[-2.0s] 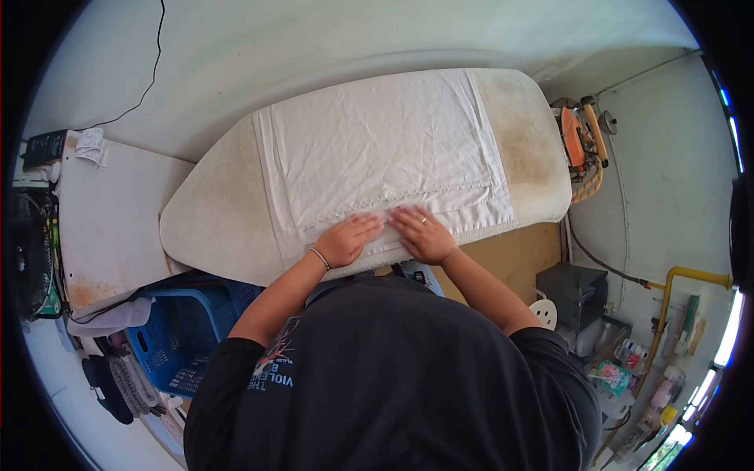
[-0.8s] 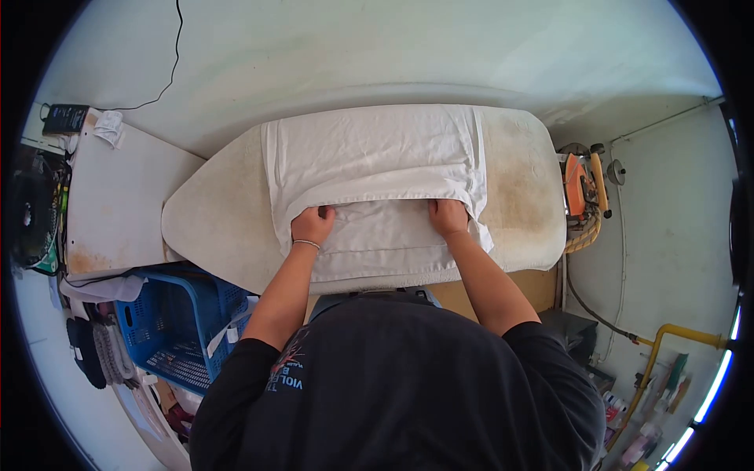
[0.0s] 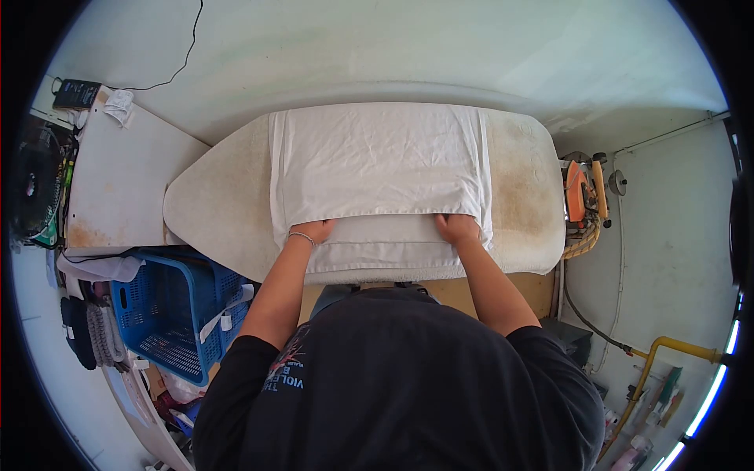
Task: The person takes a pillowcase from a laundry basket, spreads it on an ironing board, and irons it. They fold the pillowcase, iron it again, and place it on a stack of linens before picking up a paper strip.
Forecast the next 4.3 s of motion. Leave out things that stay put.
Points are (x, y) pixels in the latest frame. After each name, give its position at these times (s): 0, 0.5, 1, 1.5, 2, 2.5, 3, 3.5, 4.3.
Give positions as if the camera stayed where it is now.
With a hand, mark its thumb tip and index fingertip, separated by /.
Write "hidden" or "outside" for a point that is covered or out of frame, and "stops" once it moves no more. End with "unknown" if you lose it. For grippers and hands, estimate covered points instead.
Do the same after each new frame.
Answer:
left hand: (334, 210)/(327, 193) (336, 224)/(325, 204) (275, 233)/(268, 229) (268, 230)/(259, 230) (269, 245)/(265, 234) (295, 233)/(297, 226) (290, 228)/(296, 223) (306, 235)/(312, 224) (443, 257)/(450, 224)
right hand: (435, 212)/(450, 200) (437, 222)/(448, 213) (493, 223)/(499, 217) (495, 219)/(502, 221) (495, 232)/(498, 225) (488, 230)/(484, 224) (481, 229)/(477, 223) (483, 234)/(477, 222) (593, 183)/(597, 181)

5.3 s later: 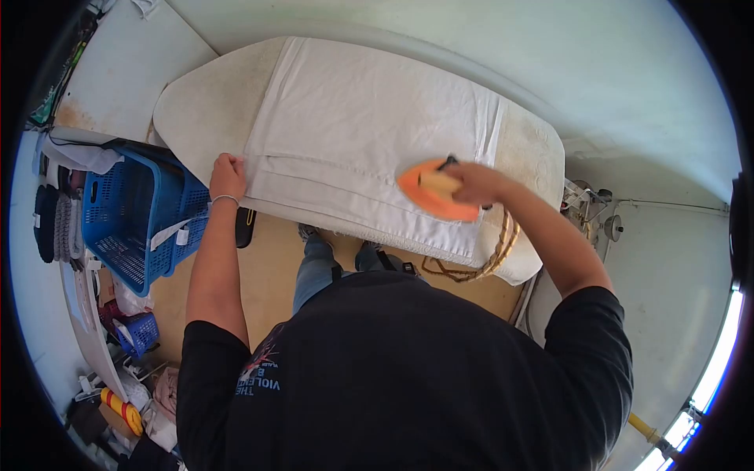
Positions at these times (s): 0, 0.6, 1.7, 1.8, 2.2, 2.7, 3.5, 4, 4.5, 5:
white pillowcase: (371, 141) (361, 128) (361, 131) (367, 133) (376, 137) (367, 143) (367, 143) (367, 143) (367, 143) (357, 140)
orange iron with wooden handle: (438, 188) (361, 157) (334, 126) (343, 159) (288, 167) (367, 190) (390, 143) (436, 117) (306, 63) (280, 82)
left hand: (239, 155)/(232, 159) (239, 156)/(234, 160) (240, 180)/(233, 181) (240, 178)/(233, 180) (231, 173)/(229, 175) (242, 176)/(240, 144) (301, 90)/(296, 58) (303, 72)/(297, 43) (250, 133)/(244, 120) (236, 162)/(232, 163)
right hand: (456, 194)/(442, 177) (371, 150)/(367, 137) (338, 118)/(342, 109) (352, 157)/(348, 143) (291, 169)/(292, 157) (370, 182)/(386, 179) (405, 139)/(409, 128) (456, 114)/(447, 105) (312, 45)/(306, 44) (277, 72)/(275, 67)

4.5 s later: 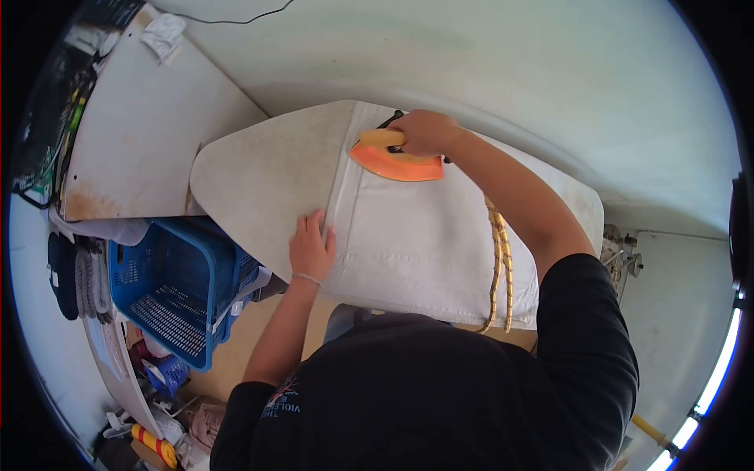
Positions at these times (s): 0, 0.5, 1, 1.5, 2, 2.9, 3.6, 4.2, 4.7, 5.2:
white pillowcase: (430, 218) (429, 217) (439, 222) (442, 221) (449, 218) (443, 217) (453, 222) (459, 222) (473, 222) (473, 222)
orange iron with wooden handle: (396, 154) (372, 177) (516, 163) (532, 195) (387, 198) (427, 274) (571, 304) (606, 273) (609, 276) (610, 265)
left hand: (331, 227)/(321, 210) (319, 259)/(311, 257) (323, 254)/(311, 256) (323, 256)/(313, 255) (319, 258)/(309, 257) (318, 254)/(311, 255) (327, 297)/(330, 269) (319, 283)/(324, 274) (329, 265)/(330, 260) (330, 267)/(332, 263)
right hand: (406, 136)/(393, 128) (369, 168)/(359, 155) (529, 146)/(533, 146) (536, 173)/(544, 176) (377, 189)/(396, 179) (424, 289)/(442, 268) (594, 293)/(591, 304) (621, 260)/(626, 267) (622, 283)/(633, 277) (625, 270)/(632, 264)

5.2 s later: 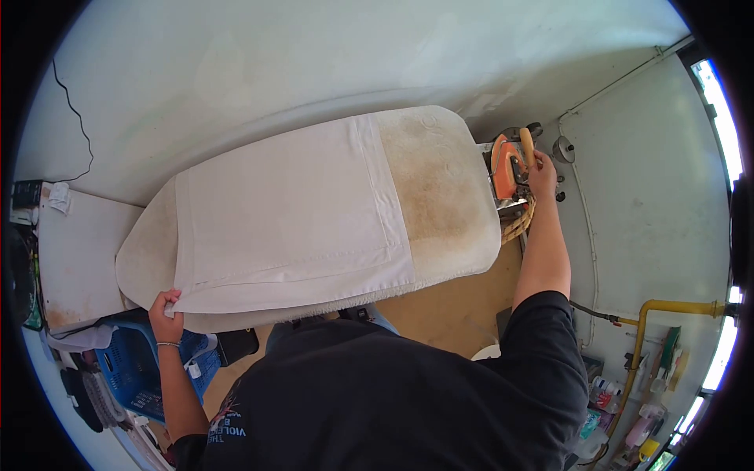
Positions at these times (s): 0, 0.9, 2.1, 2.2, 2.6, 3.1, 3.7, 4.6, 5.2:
white pillowcase: (289, 214) (267, 207) (266, 382) (272, 387) (269, 380) (285, 262) (297, 241) (287, 227) (280, 227)
left hand: (176, 302)/(174, 298) (145, 241)/(143, 235) (186, 445)/(184, 445) (189, 445)/(188, 445) (176, 424)/(174, 424) (144, 234)/(146, 233) (180, 190)/(179, 194) (182, 178)/(174, 173) (242, 279)/(224, 248)
right hand: (528, 159)/(533, 148) (399, 202)/(385, 197) (467, 427)/(459, 425) (466, 429)/(459, 428) (479, 419)/(466, 415) (413, 158)/(409, 155) (378, 136)/(388, 142) (366, 124)/(373, 115) (333, 257)/(334, 222)

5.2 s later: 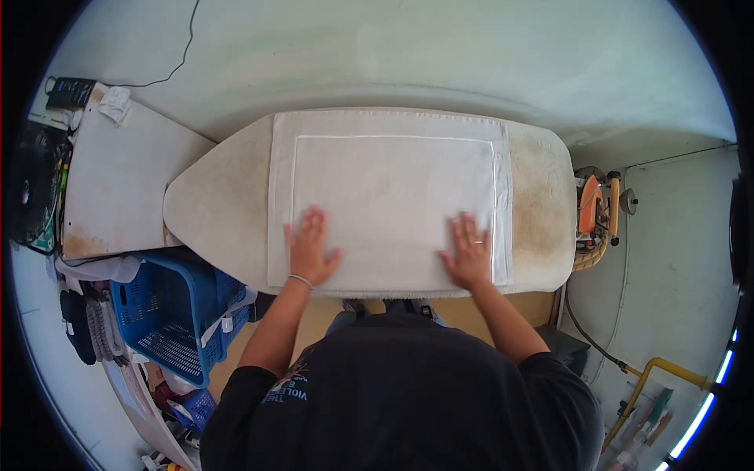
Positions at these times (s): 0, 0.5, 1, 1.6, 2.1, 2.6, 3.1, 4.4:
white pillowcase: (389, 198) (389, 198) (389, 198) (379, 203) (382, 205) (400, 210) (401, 135) (393, 222)
left hand: (340, 245)/(328, 208) (332, 282)/(322, 250) (348, 305)/(351, 303) (385, 281)/(388, 286) (381, 287)/(383, 290) (200, 273)/(209, 262) (228, 94)/(238, 93) (303, 192)/(294, 196)
right hand: (444, 246)/(456, 213) (429, 280)/(446, 253) (450, 191)/(451, 172) (394, 111)/(393, 104) (387, 92)/(394, 90) (576, 143)/(560, 141) (572, 124)/(560, 124) (480, 177)/(480, 167)

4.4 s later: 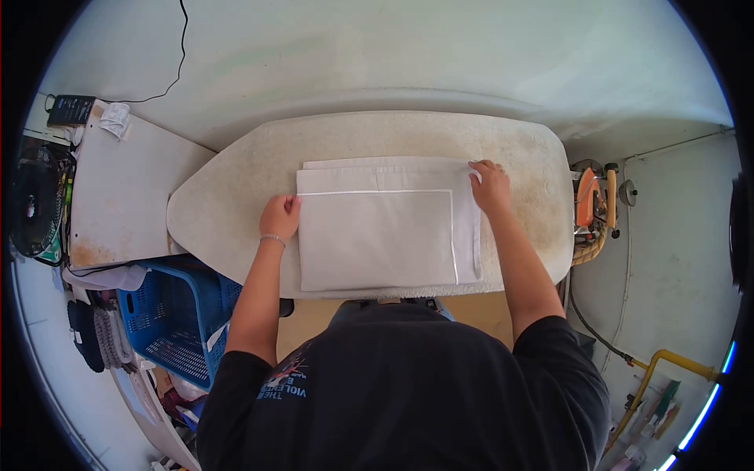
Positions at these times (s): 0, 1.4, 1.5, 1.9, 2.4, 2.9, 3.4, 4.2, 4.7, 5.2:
white pillowcase: (389, 224) (390, 218) (390, 218) (390, 218) (390, 219) (384, 219) (373, 223) (384, 225) stops
orange iron with wooden handle: (593, 198) (593, 198) (593, 198) (593, 198) (592, 197) (587, 226) (361, 199) (339, 270) (380, 275) (477, 244)
left hand: (300, 197)/(291, 202) (376, 243)/(372, 209) (389, 262)/(384, 227) (311, 275)/(296, 247) (302, 272)/(293, 272) (302, 279)/(298, 279) (304, 281)/(299, 278) (283, 273)/(276, 269) (306, 278)/(299, 255) (295, 212)/(294, 195)
right hand: (472, 176)/(472, 166) (417, 240)/(417, 209) (407, 260)/(409, 228) (452, 256)/(459, 222) (603, 189)/(612, 184) (596, 219)/(598, 217) (358, 188)/(355, 170) (329, 288)/(326, 264) (387, 295)/(378, 279) (476, 245)/(484, 228)

